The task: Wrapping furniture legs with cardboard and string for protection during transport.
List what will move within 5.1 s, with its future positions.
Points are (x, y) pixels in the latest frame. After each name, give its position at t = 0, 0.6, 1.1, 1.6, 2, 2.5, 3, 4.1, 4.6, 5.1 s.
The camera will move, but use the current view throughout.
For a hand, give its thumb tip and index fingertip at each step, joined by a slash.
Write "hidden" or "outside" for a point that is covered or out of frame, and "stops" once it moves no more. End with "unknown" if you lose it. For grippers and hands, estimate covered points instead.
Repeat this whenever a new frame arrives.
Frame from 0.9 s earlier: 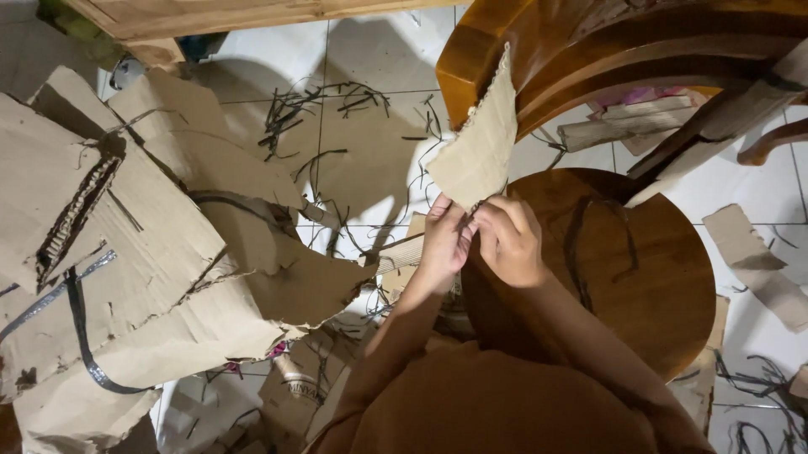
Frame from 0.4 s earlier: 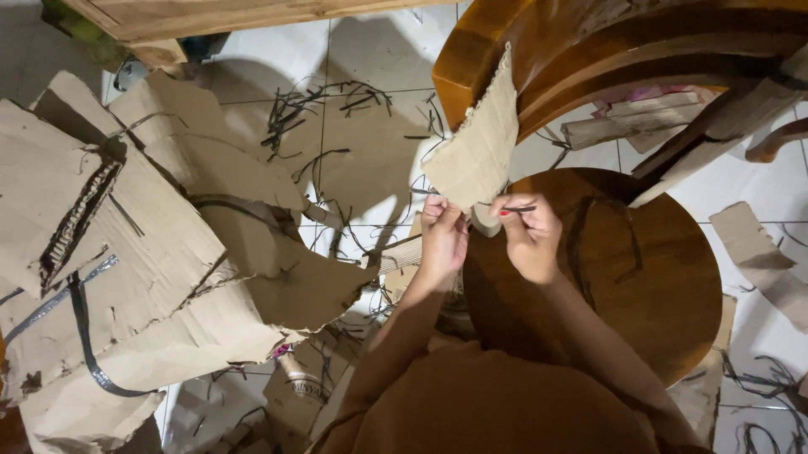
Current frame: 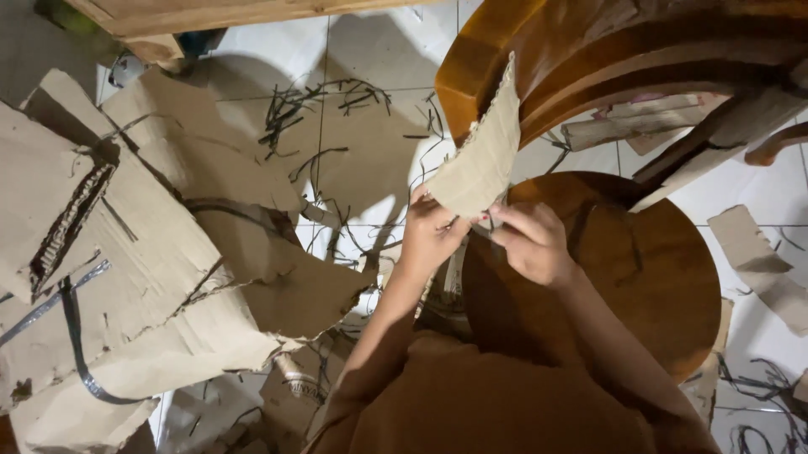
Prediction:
short black plastic string: (480, 218) (481, 217) (469, 218) (471, 215) (472, 216) (472, 216) (491, 206) stops
long black plastic string: (578, 230) (578, 230) (578, 230) (578, 230) (578, 230) (578, 230) (578, 230) (572, 261) (573, 252) (576, 271)
left hand: (479, 212)/(471, 211) (486, 214)/(479, 213) (476, 217)/(449, 191) (469, 218)/(426, 187) (474, 218)/(450, 194) (454, 209)/(435, 200) (526, 270)/(518, 264) (560, 262)/(542, 274) (557, 254)/(555, 254) (552, 283)/(539, 244)
right hand: (499, 232)/(489, 233) (499, 209)/(492, 208) (489, 212)/(481, 207) (494, 212)/(482, 213) (486, 214)/(481, 215) (506, 211)/(500, 210) (555, 266)/(577, 261) (603, 265)/(596, 250) (627, 258)/(606, 248) (588, 306)/(590, 301)

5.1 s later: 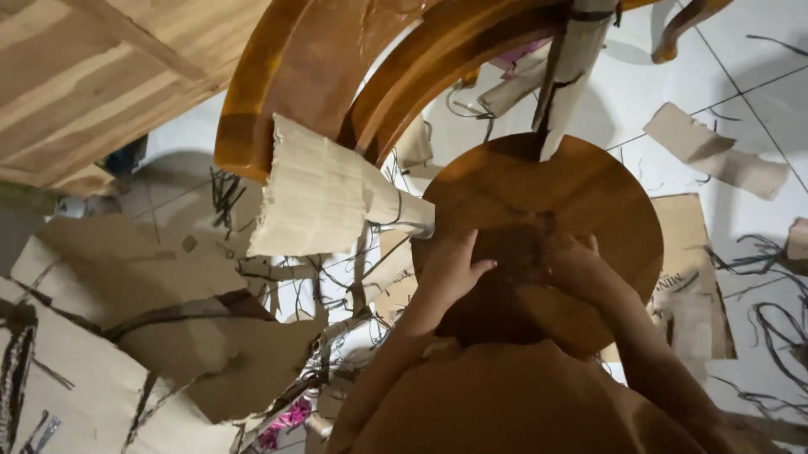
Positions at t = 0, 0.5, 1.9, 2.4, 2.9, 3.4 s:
torn cardboard wrapping piece: (322, 195) (322, 195) (322, 195) (312, 194) (309, 185) (329, 164)
long black plastic string: (518, 240) (440, 235) (373, 142) (300, 215) (295, 218) (328, 224)
left hand: (494, 262)/(472, 229) (346, 272)/(329, 284) (265, 193)/(266, 170) (260, 245)/(278, 221) (264, 262)/(298, 235) (282, 271)/(325, 262)
right hand: (539, 268)/(542, 262) (543, 202)/(534, 195) (376, 145)/(369, 135) (318, 213)/(354, 197) (310, 196)/(354, 206) (344, 183)/(356, 191)

